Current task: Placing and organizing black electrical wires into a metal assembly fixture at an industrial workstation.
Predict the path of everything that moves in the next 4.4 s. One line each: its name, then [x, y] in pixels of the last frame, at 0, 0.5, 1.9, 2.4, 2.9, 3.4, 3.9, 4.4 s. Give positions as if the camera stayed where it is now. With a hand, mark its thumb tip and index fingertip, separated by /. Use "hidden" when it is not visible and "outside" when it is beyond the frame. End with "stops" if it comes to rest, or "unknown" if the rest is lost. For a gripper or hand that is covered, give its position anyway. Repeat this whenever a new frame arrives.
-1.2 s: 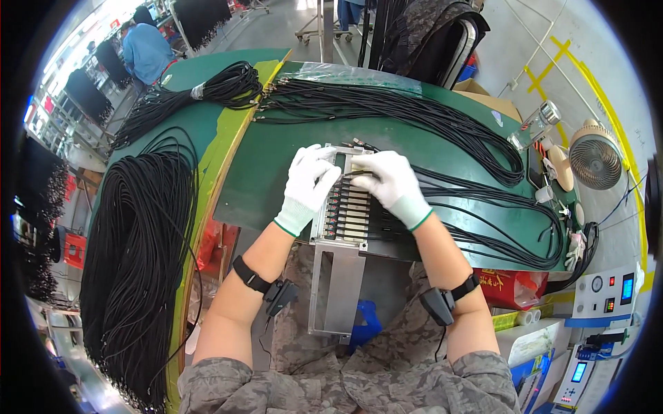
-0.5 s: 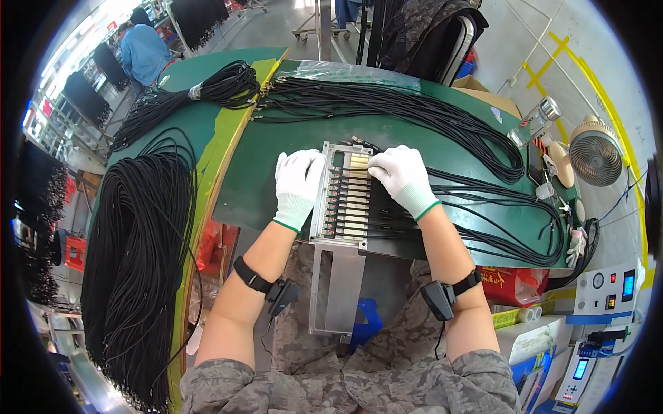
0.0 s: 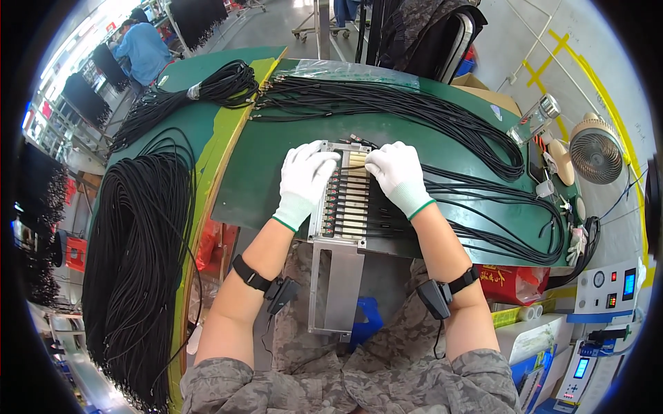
black cable with metal connector: hidden [385, 149] [369, 161] [372, 156] [366, 166] [366, 166] hidden hidden
black cable with metal connector: hidden hidden hidden hidden [384, 149] [371, 154] [355, 163] [367, 153]
left hand: [331, 164]/[333, 157] [351, 180]/[350, 167] [318, 155]/[319, 153] [358, 178]/[357, 164] [357, 171]/[355, 160] [339, 156]/[336, 154] [343, 161]/[339, 158] [332, 155]/[324, 154]
right hand: [368, 165]/[371, 164] [392, 152]/[396, 151] [383, 161]/[382, 157] [382, 157]/[383, 151] [392, 155]/[395, 150] [380, 157]/[382, 151] [354, 166]/[356, 159] [371, 158]/[373, 153]

